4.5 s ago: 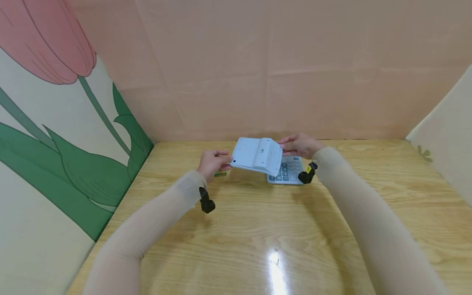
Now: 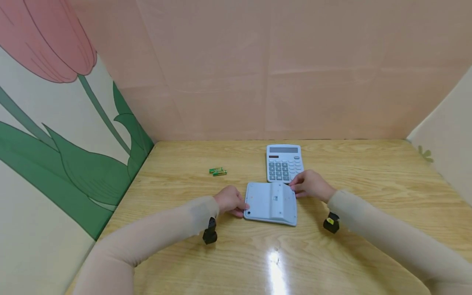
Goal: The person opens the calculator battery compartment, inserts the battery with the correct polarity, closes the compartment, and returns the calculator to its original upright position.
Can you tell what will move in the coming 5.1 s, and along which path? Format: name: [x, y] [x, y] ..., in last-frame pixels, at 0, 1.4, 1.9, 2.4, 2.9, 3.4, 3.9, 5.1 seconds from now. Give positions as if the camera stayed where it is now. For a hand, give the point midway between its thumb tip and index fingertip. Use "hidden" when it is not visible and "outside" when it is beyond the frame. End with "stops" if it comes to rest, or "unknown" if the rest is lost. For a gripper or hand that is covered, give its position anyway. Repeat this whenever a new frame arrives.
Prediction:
right hand: [300, 189] [301, 189] [297, 184] [287, 188] [286, 190] [285, 189] [284, 195] [288, 196]

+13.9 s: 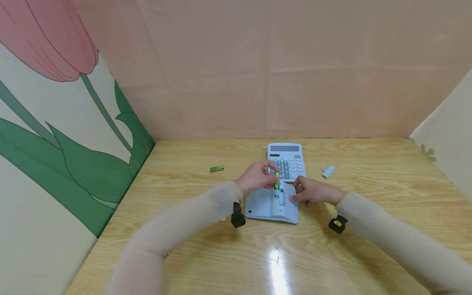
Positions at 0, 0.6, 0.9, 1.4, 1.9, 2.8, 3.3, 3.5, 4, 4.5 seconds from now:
green battery: [277, 181] [281, 190] [282, 192] [282, 194] stops
left hand: [288, 176] [294, 187] [294, 188] [295, 190] stops

